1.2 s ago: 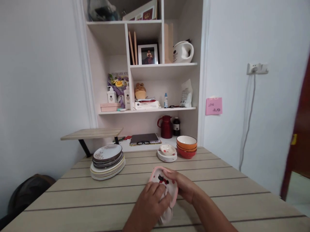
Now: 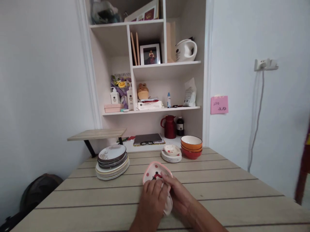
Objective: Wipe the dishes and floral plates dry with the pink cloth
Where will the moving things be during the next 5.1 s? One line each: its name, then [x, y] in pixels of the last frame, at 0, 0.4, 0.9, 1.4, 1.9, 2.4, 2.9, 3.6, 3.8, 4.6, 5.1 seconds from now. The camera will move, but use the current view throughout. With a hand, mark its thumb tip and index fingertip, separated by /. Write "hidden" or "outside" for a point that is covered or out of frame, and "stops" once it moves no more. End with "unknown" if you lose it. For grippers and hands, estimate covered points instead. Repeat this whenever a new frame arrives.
small pink square dish with cartoon print: [157, 179] [167, 185] [160, 178] [154, 176] [164, 177] [164, 180] [163, 180] [161, 180] [161, 179] [164, 180] [165, 182]
pink cloth: [167, 201] [171, 208] [168, 201] [162, 196] [171, 201] [169, 204] [169, 202] [168, 203] [169, 203] [172, 206] [172, 210]
left hand: [163, 192]/[167, 186] [171, 200]/[173, 196] [167, 193]/[171, 188] [159, 189]/[163, 185] [170, 196]/[174, 189] [167, 194]/[170, 191] [169, 194]/[174, 188] [167, 194]/[171, 188] [169, 195]/[173, 189] [170, 199]/[176, 191] [170, 202]/[174, 195]
right hand: [162, 172]/[158, 175] [167, 170]/[164, 175] [164, 169]/[161, 172] [166, 171]/[159, 163] [168, 167]/[162, 164] [167, 171]/[162, 168] [166, 168]/[161, 168] [162, 171]/[159, 175] [165, 167]/[162, 171] [165, 169]/[160, 167] [172, 167]/[163, 160]

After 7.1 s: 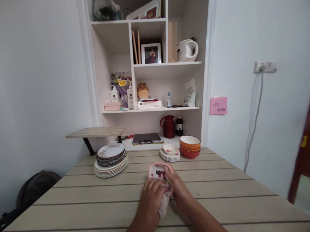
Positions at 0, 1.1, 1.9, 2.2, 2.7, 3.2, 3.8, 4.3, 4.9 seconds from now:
small pink square dish with cartoon print: [161, 177] [161, 175] [162, 179] [157, 176] [169, 184] [158, 176] [167, 184] [158, 178] [164, 179]
pink cloth: [164, 200] [163, 196] [164, 204] [167, 202] [172, 210] [167, 197] [169, 211] [168, 204] [162, 199]
left hand: [163, 198]/[169, 191] [157, 193]/[163, 182] [163, 195]/[167, 190] [163, 193]/[171, 184] [168, 200]/[175, 194] [159, 191]/[165, 182] [167, 198]/[170, 193] [165, 194]/[167, 188] [159, 189]/[164, 181]
right hand: [164, 166]/[158, 167] [167, 168]/[161, 164] [167, 168]/[160, 165] [164, 169]/[157, 168] [168, 169]/[163, 170] [166, 168]/[160, 161] [167, 171]/[160, 169] [163, 169]/[158, 170] [165, 167]/[161, 167]

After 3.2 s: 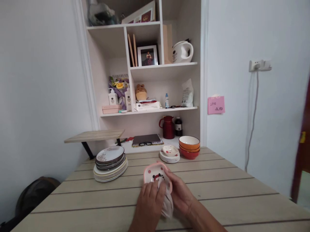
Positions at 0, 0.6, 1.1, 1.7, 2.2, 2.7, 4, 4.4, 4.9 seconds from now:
small pink square dish with cartoon print: [157, 179] [166, 186] [158, 181] [163, 181] [164, 181] [160, 191] hidden [163, 185] [163, 183]
pink cloth: [166, 200] [169, 214] [168, 207] [162, 202] [158, 196] [160, 198] [158, 202] [156, 197] [165, 202]
left hand: [158, 194]/[164, 184] [167, 201]/[170, 195] [165, 197]/[167, 191] [158, 192]/[163, 184] [149, 193]/[159, 181] [156, 191]/[161, 183] [166, 202]/[165, 201] [159, 194]/[160, 195] [171, 207]/[172, 203]
right hand: [165, 170]/[159, 163] [165, 174]/[159, 171] [162, 172]/[158, 172] [164, 169]/[160, 169] [166, 168]/[163, 168] [160, 176]/[155, 178] unknown

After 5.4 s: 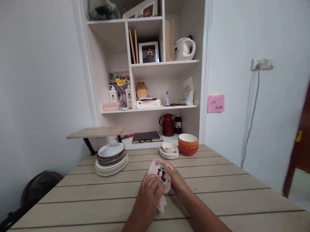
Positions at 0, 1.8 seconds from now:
pink cloth: [160, 199] [163, 194]
left hand: [160, 193]/[167, 189] [166, 201]/[169, 181]
right hand: [164, 163]/[159, 163] [164, 167]/[159, 170]

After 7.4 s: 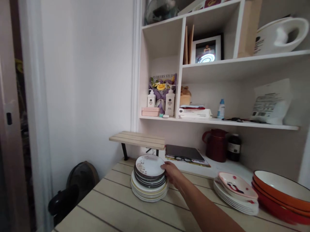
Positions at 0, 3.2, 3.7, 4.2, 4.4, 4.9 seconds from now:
pink cloth: hidden hidden hidden hidden [188, 207] [201, 216]
white floral plate with dark rim: [150, 165] [158, 167] [191, 180] [229, 216] [225, 217] outside
right hand: [158, 165]/[159, 165] [162, 165]/[164, 164] [206, 181]/[200, 176] [254, 217]/[240, 207] [253, 218]/[237, 205] [265, 231]/[246, 204]

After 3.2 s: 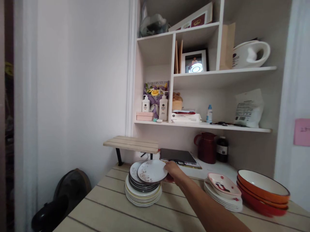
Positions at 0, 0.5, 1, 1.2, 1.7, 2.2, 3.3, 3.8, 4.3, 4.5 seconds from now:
pink cloth: hidden hidden hidden [181, 209] [193, 217] hidden [208, 230] [203, 220] outside outside
white floral plate with dark rim: [153, 171] [184, 183] [218, 215] [214, 216] [229, 229] outside outside outside outside outside
right hand: [157, 169]/[158, 169] [198, 183]/[192, 178] [240, 214]/[228, 206] [238, 215]/[226, 204] [248, 226]/[232, 202] outside/[218, 227] [253, 226]/[236, 214] [248, 229]/[232, 217] [246, 229]/[231, 217] [245, 231]/[231, 220]

